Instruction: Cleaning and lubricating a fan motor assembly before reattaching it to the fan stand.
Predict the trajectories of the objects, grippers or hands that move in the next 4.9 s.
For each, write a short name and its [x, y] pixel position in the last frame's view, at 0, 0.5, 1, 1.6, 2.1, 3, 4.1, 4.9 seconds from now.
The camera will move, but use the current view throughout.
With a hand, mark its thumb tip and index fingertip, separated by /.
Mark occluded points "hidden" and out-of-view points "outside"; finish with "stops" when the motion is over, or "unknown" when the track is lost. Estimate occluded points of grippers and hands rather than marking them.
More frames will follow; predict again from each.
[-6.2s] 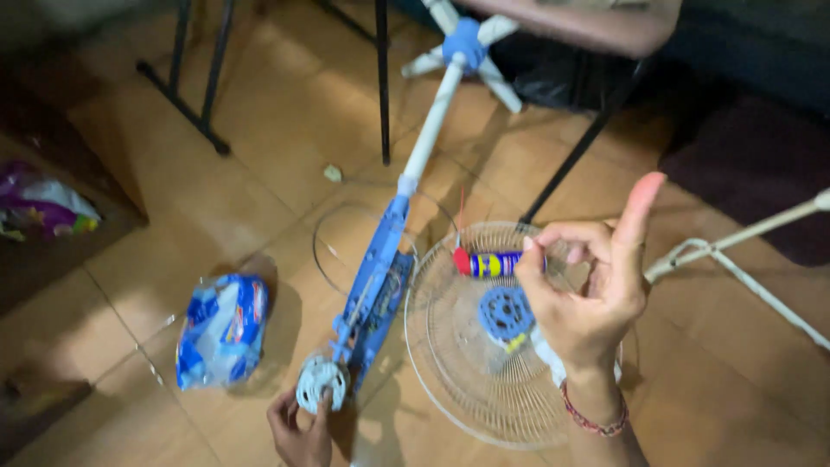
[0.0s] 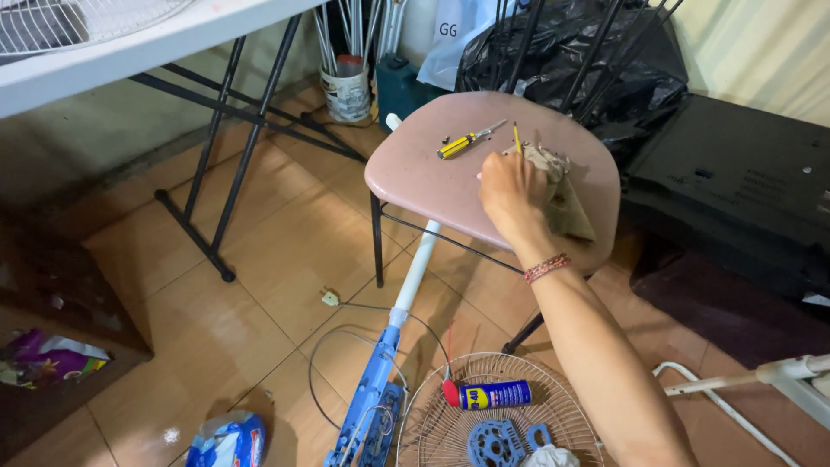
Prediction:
handful of small screws: hidden hidden [469, 357] hidden hidden hidden outside outside
right hand: [487, 175]/[491, 180] [462, 167]/[462, 171] [487, 309]/[482, 317] [442, 448]/outside outside outside outside outside

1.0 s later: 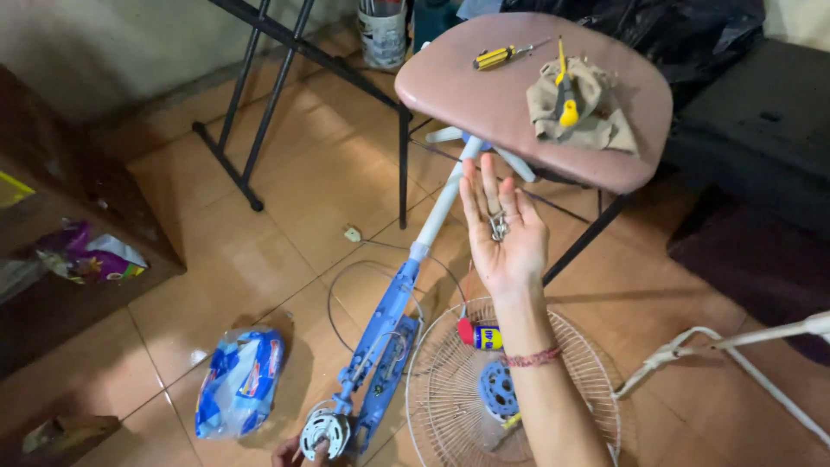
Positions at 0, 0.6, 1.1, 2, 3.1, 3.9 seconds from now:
handful of small screws: [498, 227] hidden hidden hidden [396, 442] [397, 442]
right hand: [520, 186]/[516, 185] [461, 318]/[475, 364] [388, 449]/[394, 466] [401, 446]/[392, 447] [398, 455]/[387, 439] [403, 441]/[394, 430]

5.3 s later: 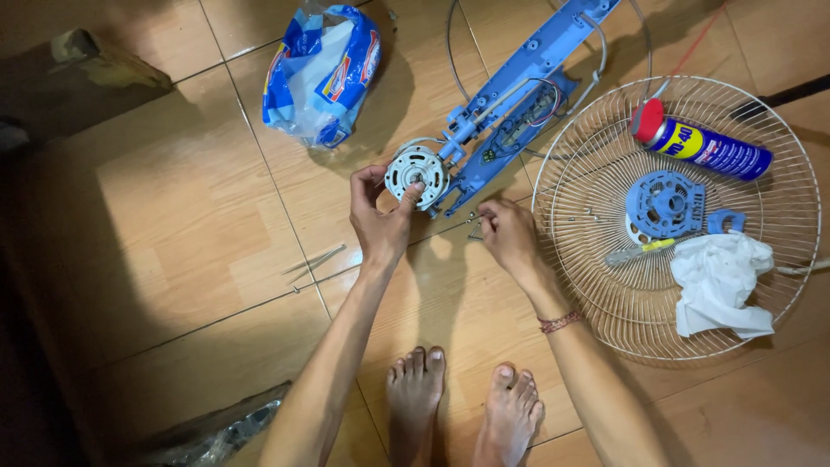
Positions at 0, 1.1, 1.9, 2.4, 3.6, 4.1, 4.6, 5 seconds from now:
long metal bolt: hidden hidden hidden hidden [487, 228] [478, 225] [472, 207] [449, 159]
left hand: [418, 182]/[384, 171] [420, 182]/[386, 171] [422, 183]/[387, 173] [422, 184]/[386, 172] [424, 189]/[391, 178] [421, 197]/[384, 180] [419, 197]/[380, 178] [410, 204]/[383, 177]
right hand: [482, 221]/[477, 213] [480, 222]/[472, 214] [482, 230]/[484, 229] [481, 230]/[482, 230] [479, 233]/[465, 216] [469, 228]/[463, 212] [459, 209]/[455, 187] [434, 160]/[429, 152]

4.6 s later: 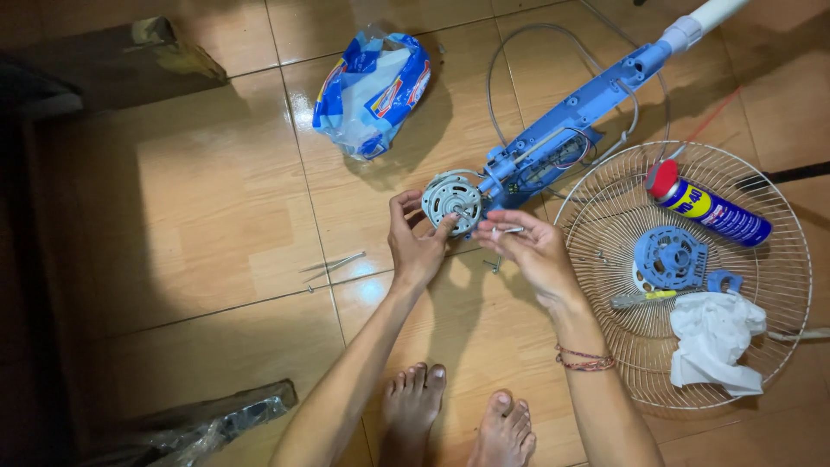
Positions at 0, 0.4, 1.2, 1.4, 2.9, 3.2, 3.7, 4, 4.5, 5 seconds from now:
long metal bolt: [506, 231] [493, 184] [446, 190] [443, 188] [436, 181] [424, 181] [435, 191] hidden hidden hidden
left hand: [456, 215]/[420, 194] [446, 221]/[423, 192] [446, 196]/[445, 193] [444, 192]/[447, 190] [428, 198]/[426, 194] [427, 197]/[433, 192] stops
right hand: [494, 231]/[491, 211] [480, 183]/[474, 176] [450, 195]/[441, 183] [450, 193]/[439, 181] [445, 177]/[434, 176] [430, 185]/[426, 177] [443, 195]/[440, 190] [446, 197]/[442, 190] [441, 197]/[440, 192] [440, 201]/[438, 198]

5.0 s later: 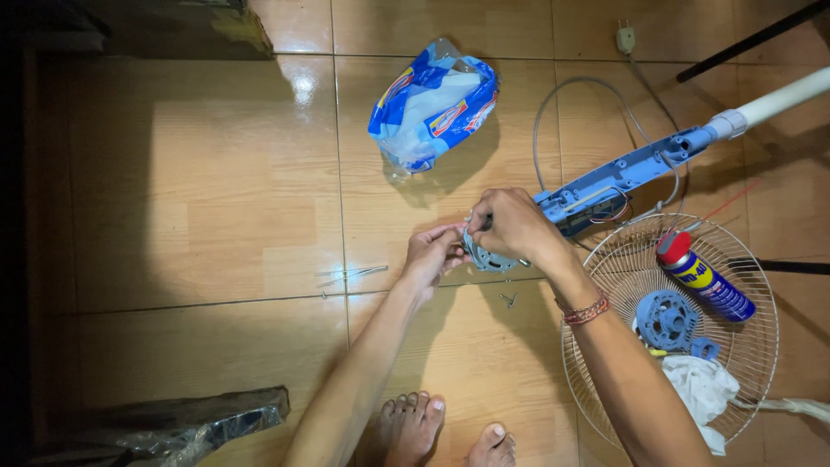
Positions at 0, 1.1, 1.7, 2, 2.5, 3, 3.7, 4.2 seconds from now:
left hand: [462, 233]/[465, 226] [461, 236]/[464, 226] [462, 233]/[464, 227] [461, 234]/[465, 231] [462, 234]/[468, 235] [458, 230]/[462, 224] [468, 249]/[468, 235] [467, 248]/[464, 234]
right hand: [479, 238]/[476, 234] [473, 239]/[478, 233] [474, 237]/[483, 239] [471, 242]/[481, 242] [468, 248]/[477, 229] [506, 229]/[501, 222] [519, 243]/[511, 237] [526, 263]/[533, 233]

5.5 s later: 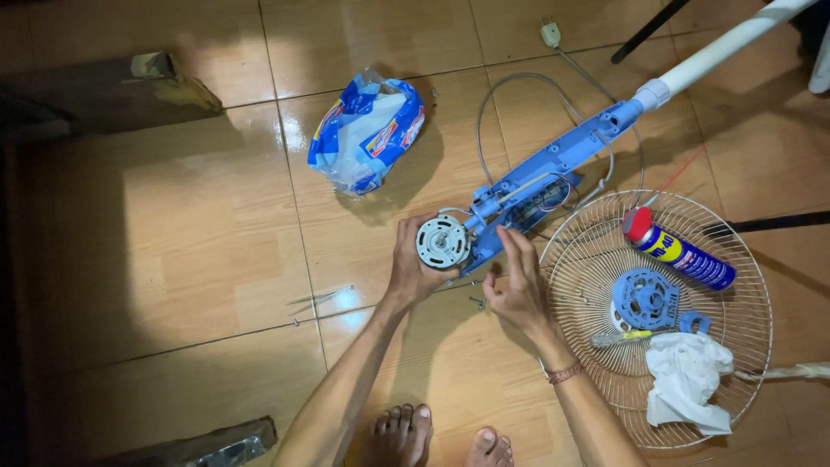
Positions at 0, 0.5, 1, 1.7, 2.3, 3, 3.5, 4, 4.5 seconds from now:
blue and white fan stand: [581, 143] [578, 141] [574, 140] [568, 141] [568, 146] [561, 153] [546, 149] [526, 149] [532, 147]
left hand: [458, 269]/[437, 213] [470, 263]/[437, 208] [465, 254]/[434, 215] [433, 209]/[445, 231] [416, 213]/[457, 247] [414, 222]/[440, 245] [385, 229]/[391, 237] [330, 197]/[327, 184] [380, 227]/[373, 223]
right hand: [493, 270]/[495, 228] [483, 252]/[492, 196] [489, 248]/[492, 191] [462, 274]/[491, 192] [448, 243]/[477, 187] [442, 227]/[472, 186] [433, 221]/[459, 181] [427, 222]/[454, 181] [433, 225]/[458, 184]

